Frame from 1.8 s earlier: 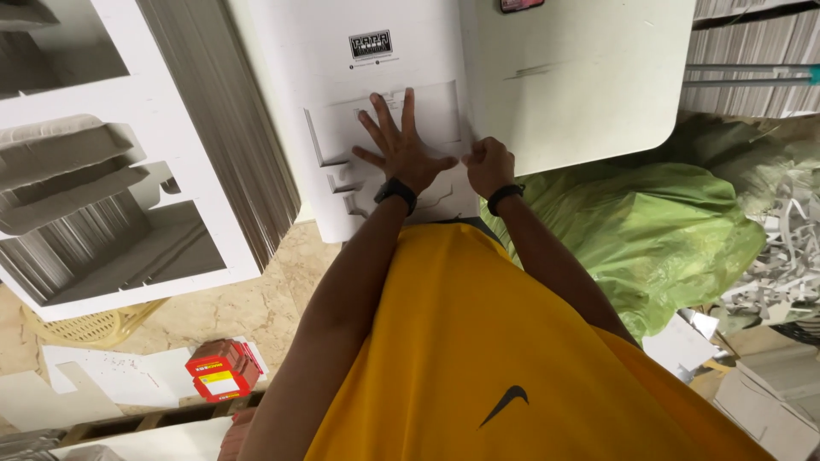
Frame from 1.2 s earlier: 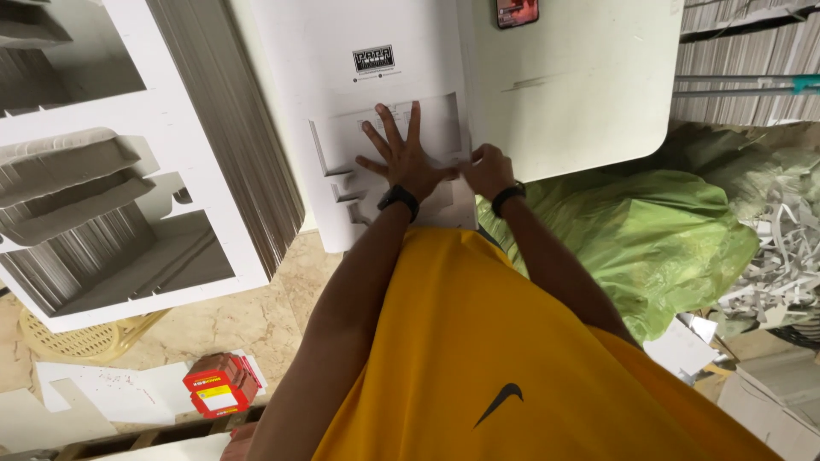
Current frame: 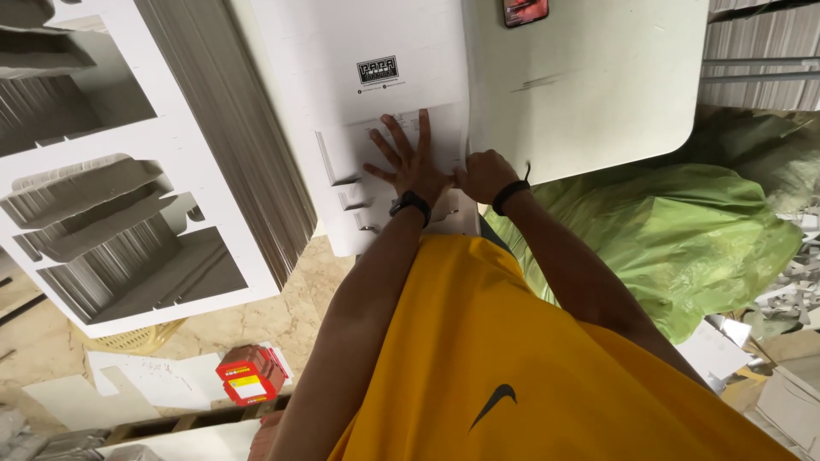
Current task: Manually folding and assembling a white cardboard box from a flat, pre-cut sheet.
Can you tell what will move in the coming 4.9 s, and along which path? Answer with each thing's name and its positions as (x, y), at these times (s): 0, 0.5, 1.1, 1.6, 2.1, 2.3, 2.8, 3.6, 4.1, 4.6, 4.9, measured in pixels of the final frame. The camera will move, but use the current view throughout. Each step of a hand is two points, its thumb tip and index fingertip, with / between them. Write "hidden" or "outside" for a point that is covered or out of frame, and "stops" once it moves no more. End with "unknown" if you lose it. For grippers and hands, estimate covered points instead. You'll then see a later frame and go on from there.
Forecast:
stack of white die-cut cardboard sheets: (382, 108) (385, 106) (382, 102) (385, 99) (383, 96) (385, 96) (385, 88) (385, 90) (381, 93) (377, 100) (376, 101)
bunch of white flat box blanks with logo: (400, 177) (400, 177) (400, 177) (400, 177) (400, 177) (400, 177) (400, 177) (402, 162) (402, 157) (405, 167) (479, 219)
left hand: (455, 172)/(420, 112) (458, 171)/(422, 110) (456, 181)/(423, 109) (453, 180)/(423, 109) (441, 154)/(419, 108) (442, 151)/(420, 106) (430, 246)/(433, 209) (422, 234)/(426, 208) (421, 236)/(424, 207) (413, 211)/(412, 189) (420, 216)/(416, 193)
right hand: (448, 169)/(475, 178) (451, 167)/(475, 187) (458, 157)/(466, 162) (471, 138)/(467, 166) (470, 140)/(463, 144) (476, 136)/(467, 141) (466, 191)/(483, 184) (463, 197)/(442, 196) (434, 204)/(438, 192) (441, 189)/(450, 182) (523, 242)/(534, 235)

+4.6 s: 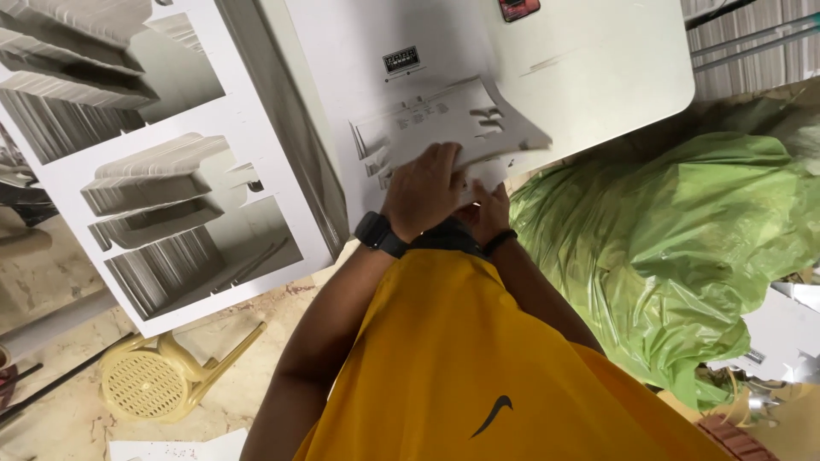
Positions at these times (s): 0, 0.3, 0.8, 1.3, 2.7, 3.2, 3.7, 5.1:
stack of white die-cut cardboard sheets: (410, 92) (411, 86) (410, 96) (414, 97) outside outside outside (399, 94)
bunch of white flat box blanks with logo: (438, 160) (521, 180) outside outside hidden hidden hidden hidden
left hand: (461, 169)/(457, 150) (469, 171)/(461, 152) (451, 214)/(450, 202) (469, 213)/(463, 194) unknown
right hand: (474, 180)/(480, 175) (566, 206)/(575, 200) outside outside (597, 76)/(624, 49) (607, 65)/(600, 50) (585, 73)/(571, 60) (486, 114)/(489, 117)

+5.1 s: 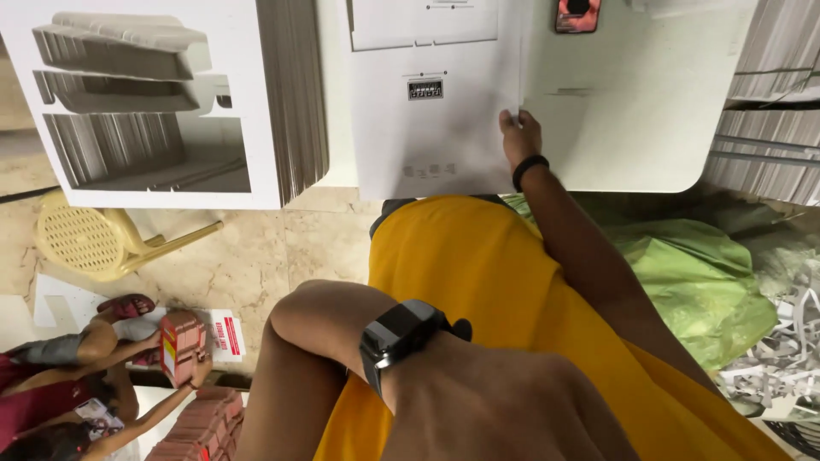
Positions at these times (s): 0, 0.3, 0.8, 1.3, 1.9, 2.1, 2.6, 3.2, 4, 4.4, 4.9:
stack of white die-cut cardboard sheets: (429, 51) (431, 51) (433, 48) (429, 53) (435, 48) (430, 42) (439, 45) (442, 46) (443, 59) stops
left hand: (471, 300)/(512, 228) (465, 330)/(498, 269) (498, 345)/(530, 320) (393, 209)/(347, 165) (377, 209)/(353, 168) (367, 206)/(343, 163) (375, 206)/(354, 167) (383, 201)/(365, 170) (391, 205)/(370, 184) (384, 165)/(371, 168) (386, 162)/(370, 164)
right hand: (506, 111)/(509, 115) (510, 112)/(512, 115) (512, 111)/(514, 128) (506, 125)/(509, 128) (512, 118)/(516, 119) (507, 119)/(509, 122) (514, 118)/(515, 122) (499, 141)/(534, 124) (502, 207)/(500, 156) (482, 185)/(488, 153) (402, 165)/(418, 183)

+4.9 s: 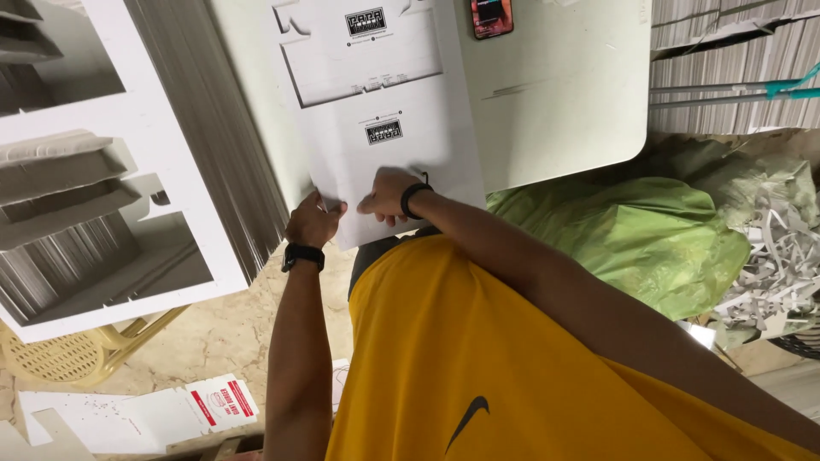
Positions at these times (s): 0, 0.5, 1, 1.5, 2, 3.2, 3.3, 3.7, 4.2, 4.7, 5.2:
left hand: (345, 206)/(330, 211) (342, 206)/(326, 210) (345, 216)/(333, 229) (357, 223)/(345, 244) (339, 245)/(349, 230) (357, 250)/(380, 245) (362, 254)/(385, 249) (331, 239)/(337, 244) (327, 228)/(314, 225) (403, 219)/(398, 178) (434, 209)/(427, 138)
right hand: (360, 209)/(381, 222) (347, 211)/(366, 216) (341, 211)/(365, 215) (337, 205)/(359, 211) (353, 217)/(373, 220) (384, 221)/(408, 219) (387, 218)/(410, 216) (390, 217)/(406, 217) (483, 178)/(471, 183) (468, 196)/(454, 207) (464, 197)/(457, 199)

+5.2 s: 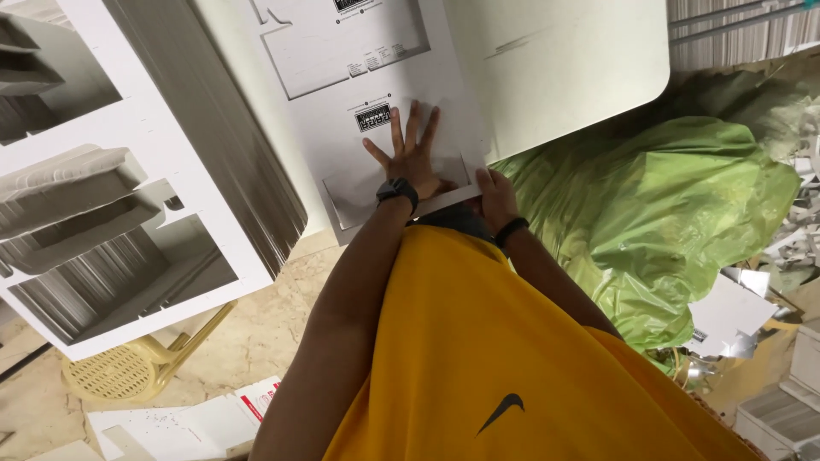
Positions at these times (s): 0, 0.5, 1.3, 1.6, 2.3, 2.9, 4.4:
left hand: (450, 184)/(434, 111) (452, 185)/(435, 112) (432, 161)/(417, 119) (321, 145)/(297, 136) (337, 129)/(331, 130) (335, 139)/(323, 141) (329, 153)/(319, 144)
right hand: (479, 168)/(473, 172) (475, 172)/(482, 178) (455, 173)/(478, 163) (462, 179)/(482, 161) (359, 137)/(374, 157) (334, 139)/(351, 151) (339, 144)/(352, 156)

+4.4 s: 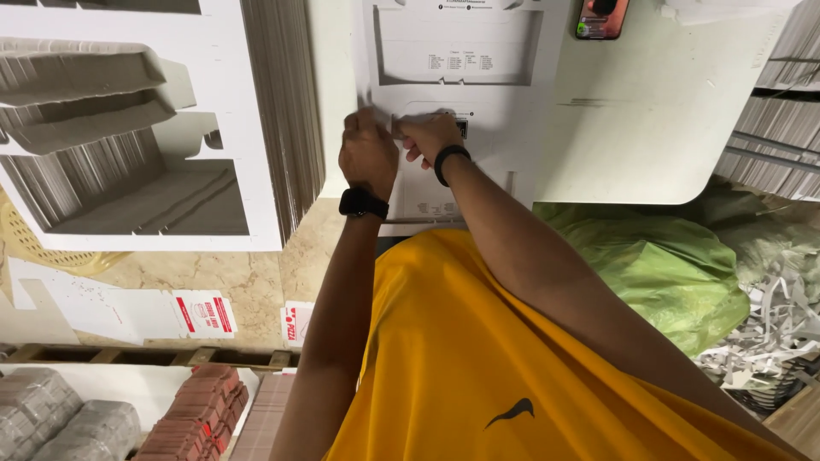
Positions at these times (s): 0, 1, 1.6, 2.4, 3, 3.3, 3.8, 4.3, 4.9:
left hand: (377, 131)/(371, 118) (385, 130)/(360, 108) (388, 131)/(364, 108) (393, 126)/(377, 116) (382, 120)/(361, 105) (380, 124)/(363, 113) (413, 98)/(410, 71) (450, 107)/(456, 88) (445, 120)/(448, 96)
right hand: (392, 128)/(400, 145) (392, 121)/(400, 139) (390, 124)/(399, 142) (393, 124)/(405, 143) (391, 122)/(406, 143) (395, 123)/(404, 142) (404, 117)/(406, 141) (457, 128)/(453, 152) (450, 119)/(452, 144)

